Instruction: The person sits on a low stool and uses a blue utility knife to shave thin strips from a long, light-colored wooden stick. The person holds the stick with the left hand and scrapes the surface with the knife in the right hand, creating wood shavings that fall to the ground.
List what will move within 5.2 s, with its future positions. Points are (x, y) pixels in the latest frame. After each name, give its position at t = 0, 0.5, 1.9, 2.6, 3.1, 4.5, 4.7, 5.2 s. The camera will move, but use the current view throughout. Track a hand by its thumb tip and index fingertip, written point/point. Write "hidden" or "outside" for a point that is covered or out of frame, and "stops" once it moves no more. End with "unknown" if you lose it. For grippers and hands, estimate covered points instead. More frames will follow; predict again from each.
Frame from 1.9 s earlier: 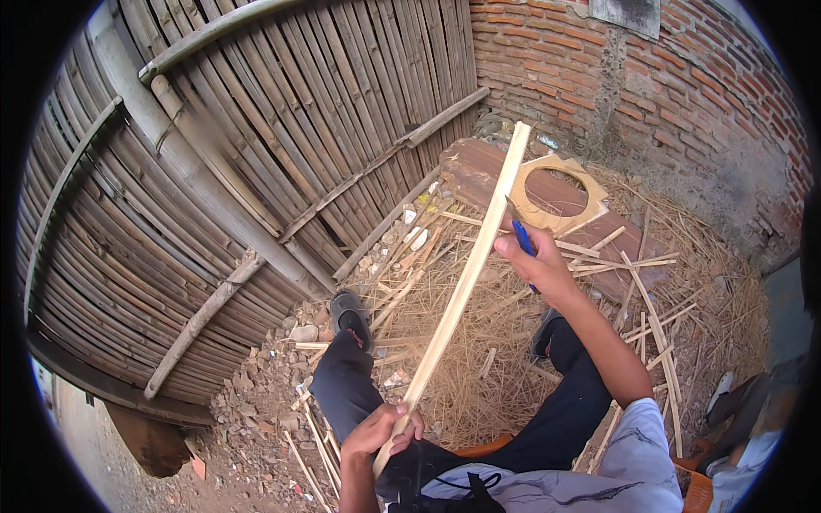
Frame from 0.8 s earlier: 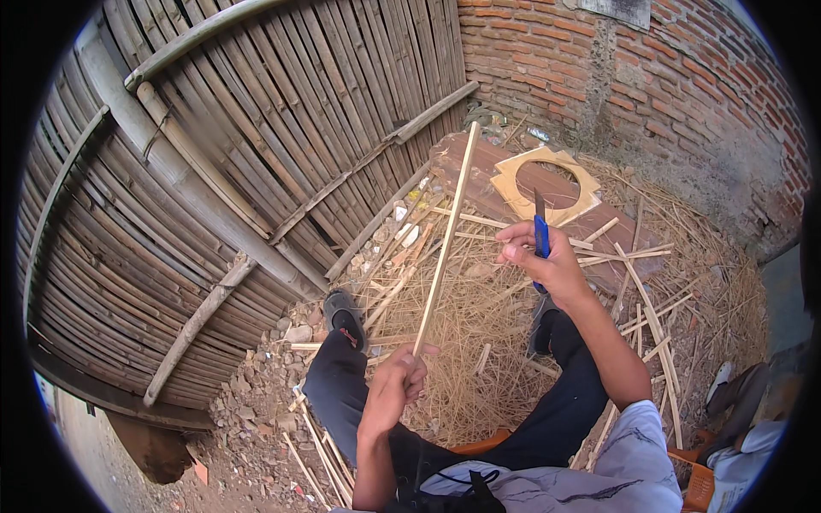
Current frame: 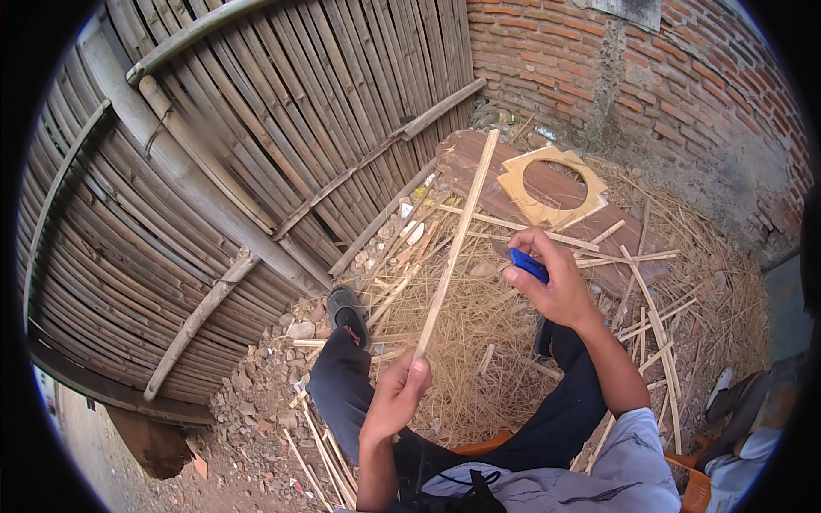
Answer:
long light wooden stick: (455, 250) (473, 246) (484, 248) (478, 248) (476, 245) (470, 249) (473, 249) (462, 277)
blue utility knife: (526, 263) (472, 317) (475, 313) (461, 334) (461, 330) (457, 331) (463, 324) (493, 269)
left hand: (417, 356)/(425, 381) (423, 350)/(436, 384) (438, 354)/(430, 363) (426, 357)/(432, 379) (443, 356)/(430, 355) (437, 353)/(438, 360) (436, 354)/(435, 365) (425, 367)/(423, 379)
right hand: (503, 271)/(511, 253) (467, 335)/(466, 307) (480, 311)/(489, 292) (456, 346)/(463, 323) (459, 341)/(468, 319) (451, 345)/(462, 324) (457, 336)/(468, 315) (479, 289)/(491, 274)

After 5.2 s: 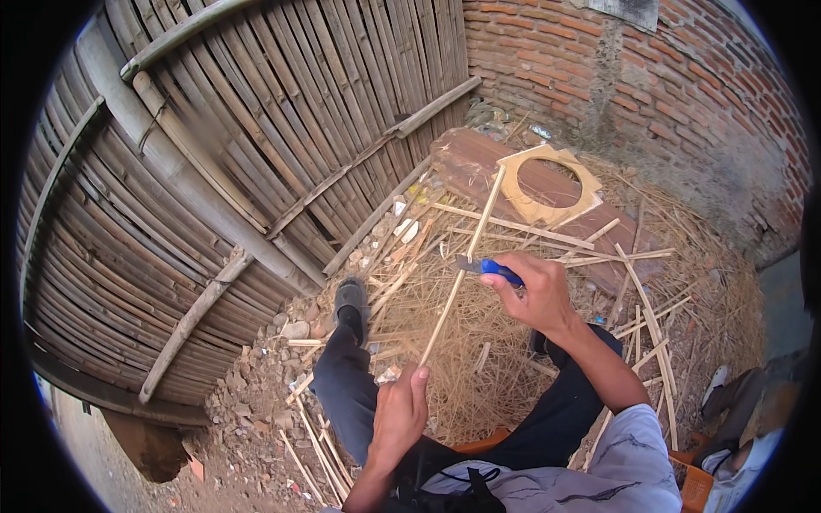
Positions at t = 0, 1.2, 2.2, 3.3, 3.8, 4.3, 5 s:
long light wooden stick: (460, 276) (457, 254) (461, 281) (454, 272) (458, 259) (462, 283) (452, 275)
blue utility knife: (493, 268) (458, 331) (495, 268) (468, 305) (454, 332) (490, 283) (482, 292)
left hand: (424, 367)/(421, 379) (422, 361)/(420, 366) (429, 375)/(422, 383) (418, 370)/(421, 387) (436, 361)/(422, 370) (435, 377)/(426, 391) (408, 370)/(413, 398)
right hand: (478, 288)/(490, 272) (453, 344)/(461, 325) (482, 288)/(492, 272) (463, 318)/(471, 299) (451, 346)/(456, 326) (483, 288)/(491, 272) (473, 303)/(482, 288)

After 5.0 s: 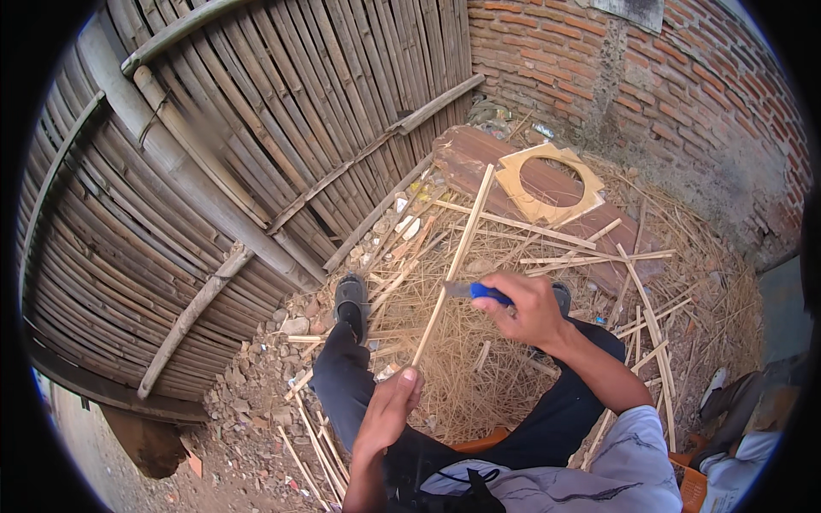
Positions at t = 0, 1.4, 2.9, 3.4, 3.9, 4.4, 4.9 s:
long light wooden stick: (452, 273) (442, 286) (455, 263) (449, 297) (450, 264) (464, 263) (459, 311)
blue utility knife: (482, 291) (498, 264) (458, 321) (534, 233) (455, 325) (460, 316) (561, 209)
left hand: (407, 370)/(412, 398) (400, 375)/(413, 405) (413, 366)/(422, 388) (406, 387)/(418, 416) (412, 367)/(424, 392) (423, 363)/(427, 379) (407, 393)/(412, 415)
right hand: (473, 302)/(482, 287) (491, 271)/(497, 259) (454, 337)/(463, 315) (522, 237)/(529, 233) (452, 339)/(460, 316) (454, 333)/(462, 313) (544, 211)/(548, 209)

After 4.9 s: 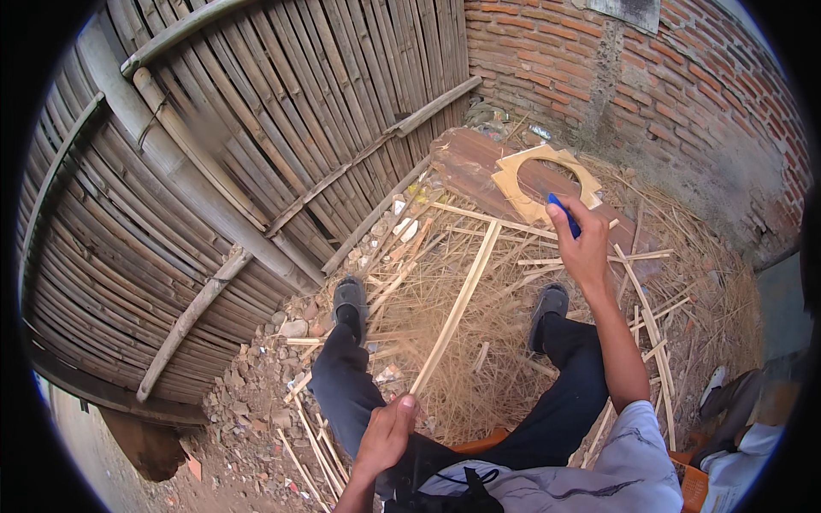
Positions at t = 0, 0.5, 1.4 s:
blue utility knife: (559, 209) (499, 280) (503, 281)
left hand: (407, 393)/(412, 416) (421, 373)/(440, 402) (441, 338)/(460, 344)
right hand: (543, 211)/(546, 210) (473, 293)/(471, 287) (481, 299)/(469, 283)

